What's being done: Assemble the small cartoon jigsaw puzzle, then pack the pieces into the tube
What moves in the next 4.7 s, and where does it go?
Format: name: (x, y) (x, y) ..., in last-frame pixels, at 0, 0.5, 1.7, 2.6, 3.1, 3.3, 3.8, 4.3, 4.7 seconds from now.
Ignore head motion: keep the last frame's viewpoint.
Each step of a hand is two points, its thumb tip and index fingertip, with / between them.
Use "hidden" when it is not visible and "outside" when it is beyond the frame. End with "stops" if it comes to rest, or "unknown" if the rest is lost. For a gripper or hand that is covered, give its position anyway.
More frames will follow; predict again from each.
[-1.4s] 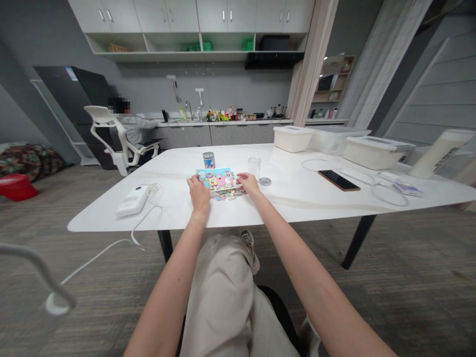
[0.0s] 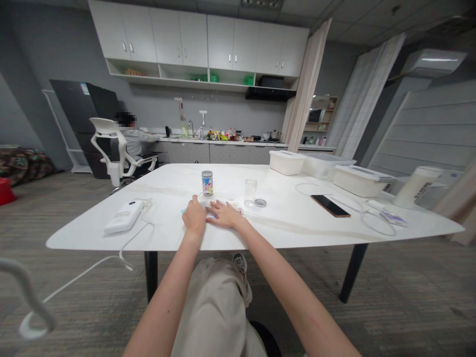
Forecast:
pile of small jigsaw pieces: (229, 210) (239, 209) (246, 209) stops
left hand: (196, 206)/(197, 199) (198, 207)/(198, 205) (212, 211)/(214, 211) (219, 206)/(219, 205) (219, 205)/(219, 206) (220, 205)/(219, 206) (221, 207)/(220, 211) (221, 206)/(220, 208) (225, 204)/(227, 201)
right hand: (206, 220)/(205, 208) (221, 212)/(222, 206) (233, 206)/(227, 202) (241, 206)/(235, 205) (240, 207)/(235, 207) (240, 207)/(234, 208) (241, 206)/(235, 206) (242, 205)/(236, 201) (241, 198)/(237, 194)

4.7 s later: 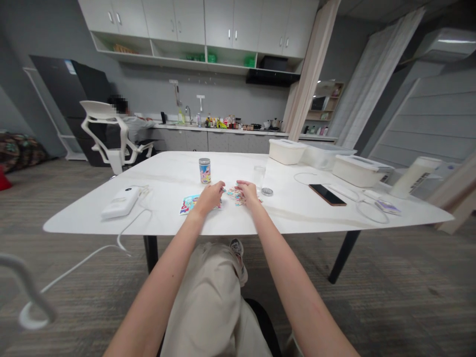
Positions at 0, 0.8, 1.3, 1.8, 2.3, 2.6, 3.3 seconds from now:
small blue jigsaw piece: (235, 187) (233, 189) (236, 203) (239, 203) stops
small blue jigsaw piece: hidden (222, 192) (235, 209) stops
left hand: (222, 192)/(225, 189) (221, 192)/(220, 192) (237, 208)/(234, 208) (236, 205)/(234, 203) (232, 205)/(229, 204) (233, 205)/(229, 205) (233, 208)/(233, 207)
right hand: (238, 187)/(235, 183) (237, 187)/(232, 185) (231, 192)/(228, 194) (241, 201)/(237, 198) (244, 204)/(237, 199) stops

